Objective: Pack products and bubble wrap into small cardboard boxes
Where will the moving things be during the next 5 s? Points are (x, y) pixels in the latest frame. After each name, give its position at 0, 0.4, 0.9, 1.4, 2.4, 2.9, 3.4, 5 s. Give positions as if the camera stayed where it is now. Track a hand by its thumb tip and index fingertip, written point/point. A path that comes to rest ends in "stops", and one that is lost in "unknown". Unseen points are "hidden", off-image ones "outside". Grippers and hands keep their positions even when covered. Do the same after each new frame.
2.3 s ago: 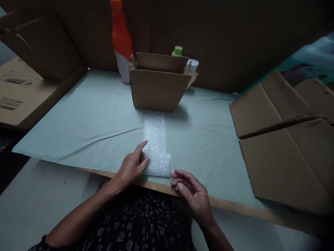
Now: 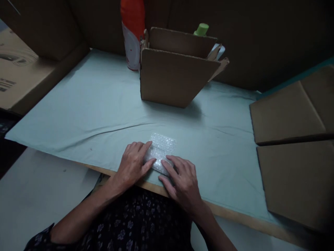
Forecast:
long bubble wrap strip: (160, 153) (157, 161) (170, 160) (225, 45) (208, 60) (206, 58) (206, 58) hidden
small cardboard box with white product: (176, 71) (176, 71) (176, 71) (176, 71) (176, 71) (180, 68) (150, 74) outside
left hand: (153, 157)/(153, 143) (154, 163)/(146, 146) (169, 159)/(165, 154) (164, 113)/(165, 113) (160, 115)/(164, 115) (155, 76)/(152, 66) (124, 104)/(124, 96) (9, 71)/outside
right hand: (163, 172)/(160, 161) (166, 167)/(162, 161) (180, 164)/(176, 154) (249, 28)/(239, 38) (214, 50)/(208, 51) (196, 81)/(196, 77) (180, 105)/(179, 102) (71, 80)/(70, 76)

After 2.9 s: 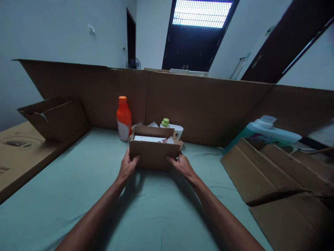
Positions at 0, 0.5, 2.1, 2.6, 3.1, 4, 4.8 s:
small cardboard box with white product: (154, 149) (135, 170) (0, 144) (17, 144) stops
small cardboard box with red packet: (249, 171) (249, 171) (249, 171) (249, 171) (254, 172) (171, 191) (179, 156)
left hand: (138, 153)/(136, 144) (112, 187)/(112, 175) (5, 159)/outside (103, 206)/(106, 191) (124, 214)/(128, 197) (139, 216)/(135, 193) (134, 176)/(135, 169)
right hand: (168, 155)/(168, 150) (159, 182)/(159, 176) (65, 160)/(64, 155) (125, 209)/(122, 198) (266, 169)/(276, 170) (204, 227)/(200, 201) (170, 194)/(163, 195)

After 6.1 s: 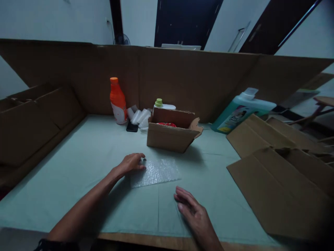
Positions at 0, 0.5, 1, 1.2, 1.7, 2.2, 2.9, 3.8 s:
small cardboard box with red packet: (171, 131) (172, 133) (156, 129) stops
short bubble wrap strip: (156, 172) (158, 171) (157, 171) (152, 169) (148, 171) (156, 192) (154, 181) (149, 181)
left hand: (145, 169)/(145, 160) (153, 147)/(150, 134) (142, 164)/(142, 150) (146, 182)/(151, 177) (130, 174)/(125, 162) (145, 167)/(149, 153) (148, 193)/(151, 179) (147, 198)/(150, 182)
right hand: (179, 204)/(175, 193) (180, 145)/(182, 136) (171, 155)/(168, 149) (159, 175)/(153, 169) (163, 159)/(161, 157) (172, 208)/(163, 201) (175, 204)/(169, 192) (159, 193)/(154, 191)

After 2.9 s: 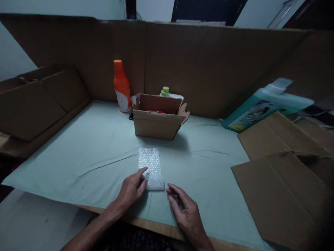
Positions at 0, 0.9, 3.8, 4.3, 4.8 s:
small cardboard box with red packet: (158, 119) (158, 119) (177, 128) (98, 133) (92, 131)
short bubble wrap strip: (151, 169) (146, 168) (192, 127) stops
right hand: (168, 193)/(164, 182) (154, 181)/(149, 178) (193, 143)/(193, 145) (128, 169)/(126, 149) (119, 157)/(116, 142)

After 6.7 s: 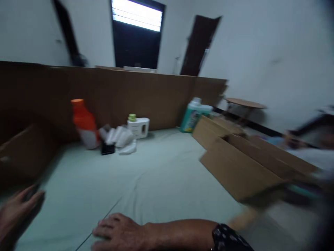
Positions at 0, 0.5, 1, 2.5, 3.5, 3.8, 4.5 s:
small cardboard box with snack bags: (243, 167) (248, 170) (192, 182) (158, 168) (140, 152) (136, 151) (136, 151)
curled bubble wrap strip: (122, 137) (122, 137) (122, 137) (125, 136) (114, 205) (114, 204) (139, 216)
right hand: outside/(99, 246) (234, 159)/(237, 151) (200, 185)/(194, 181) (173, 181)/(168, 169) (154, 168)/(153, 163) (158, 175)/(155, 168) (146, 199)/(141, 192)

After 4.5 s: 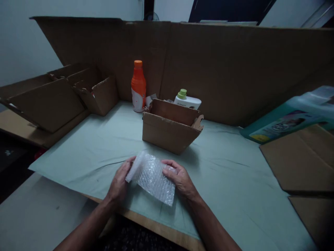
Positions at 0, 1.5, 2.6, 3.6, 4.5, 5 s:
curled bubble wrap strip: (153, 176) (161, 175) (161, 175) (155, 197) (155, 181) (155, 183)
left hand: (127, 161)/(135, 159) (139, 154)/(141, 139) (144, 150)/(144, 134) (135, 199)/(152, 185) (143, 195)/(150, 181) (146, 193)/(152, 180)
right hand: (163, 170)/(161, 162) (188, 157)/(188, 152) (189, 159)/(188, 151) (168, 227)/(158, 215) (160, 197)/(155, 191) (159, 194)/(154, 187)

